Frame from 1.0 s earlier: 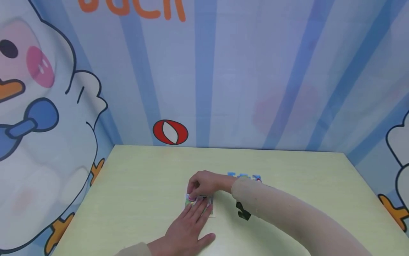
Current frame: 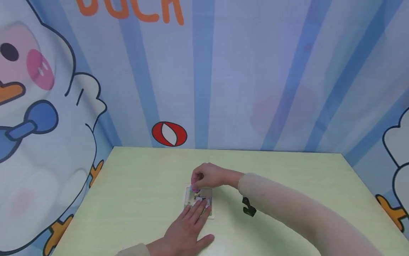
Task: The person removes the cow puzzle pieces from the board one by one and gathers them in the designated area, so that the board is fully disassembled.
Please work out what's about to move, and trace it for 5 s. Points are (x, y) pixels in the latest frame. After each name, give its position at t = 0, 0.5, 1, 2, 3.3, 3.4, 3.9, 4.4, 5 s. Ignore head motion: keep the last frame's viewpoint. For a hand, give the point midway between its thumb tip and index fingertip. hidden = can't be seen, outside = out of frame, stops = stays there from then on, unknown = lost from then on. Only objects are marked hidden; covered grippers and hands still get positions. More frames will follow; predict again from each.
puzzle piece with pink cow snout: (194, 191) (209, 187) (223, 186) (232, 190) (232, 190) (232, 190) (231, 188) (231, 188) hidden
right hand: (194, 183) (207, 179) (221, 179) (228, 183) (230, 186) (230, 186) (229, 184) (227, 183) (218, 183)

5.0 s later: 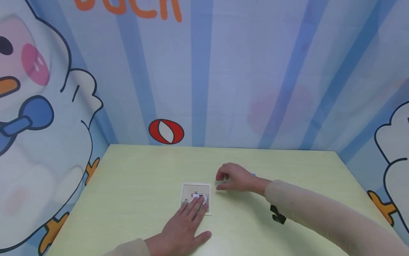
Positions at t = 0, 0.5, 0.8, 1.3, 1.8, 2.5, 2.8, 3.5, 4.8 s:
right hand: (215, 181) (202, 181) (198, 182) (196, 184) stops

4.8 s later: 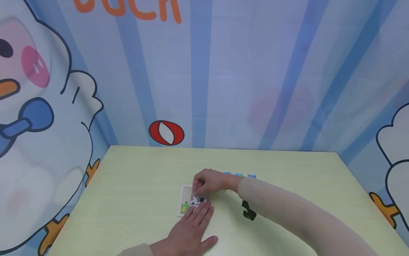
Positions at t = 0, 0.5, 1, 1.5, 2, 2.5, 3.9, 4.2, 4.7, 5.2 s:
white spotted cow puzzle piece: (195, 199) (200, 192) (211, 188) (224, 186) (235, 186) (239, 188) stops
right hand: (195, 188) (200, 180) (210, 177) (223, 176) (233, 175) (236, 177) (236, 178) (227, 176) (209, 181) (202, 184)

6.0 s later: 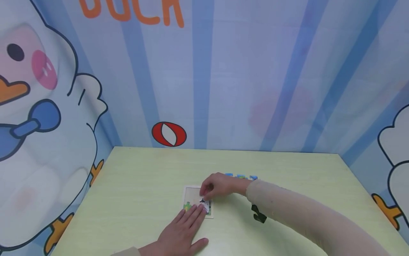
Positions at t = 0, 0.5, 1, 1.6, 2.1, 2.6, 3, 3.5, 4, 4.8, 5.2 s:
puzzle piece with black cow patch: (205, 201) (205, 200) (205, 201) (205, 200) (208, 191) (221, 189) (231, 187) (240, 185) (248, 185) (254, 190) (254, 190)
right hand: (203, 192) (203, 192) (203, 192) (202, 192) (207, 183) (218, 181) (228, 179) (236, 178) (242, 179) (248, 183) (249, 183)

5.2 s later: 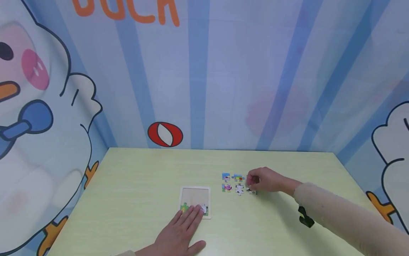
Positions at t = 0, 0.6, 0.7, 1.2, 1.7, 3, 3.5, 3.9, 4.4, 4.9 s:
right hand: (246, 183) (247, 184) (247, 185) (247, 186) (242, 181) (193, 187) (187, 192) (186, 197) stops

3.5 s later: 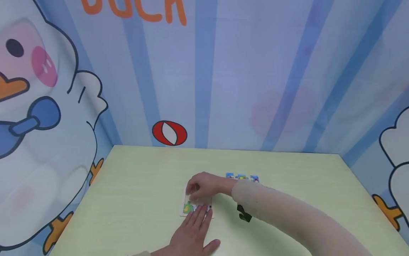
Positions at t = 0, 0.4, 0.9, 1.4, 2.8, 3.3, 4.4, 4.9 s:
green and yellow corner puzzle piece: (188, 208) (188, 208) (188, 208) (188, 208) (190, 198) (205, 191) (230, 187) (230, 195)
right hand: (191, 191) (190, 196) (191, 197) (190, 199) (192, 186) (205, 180) (228, 179) (229, 185)

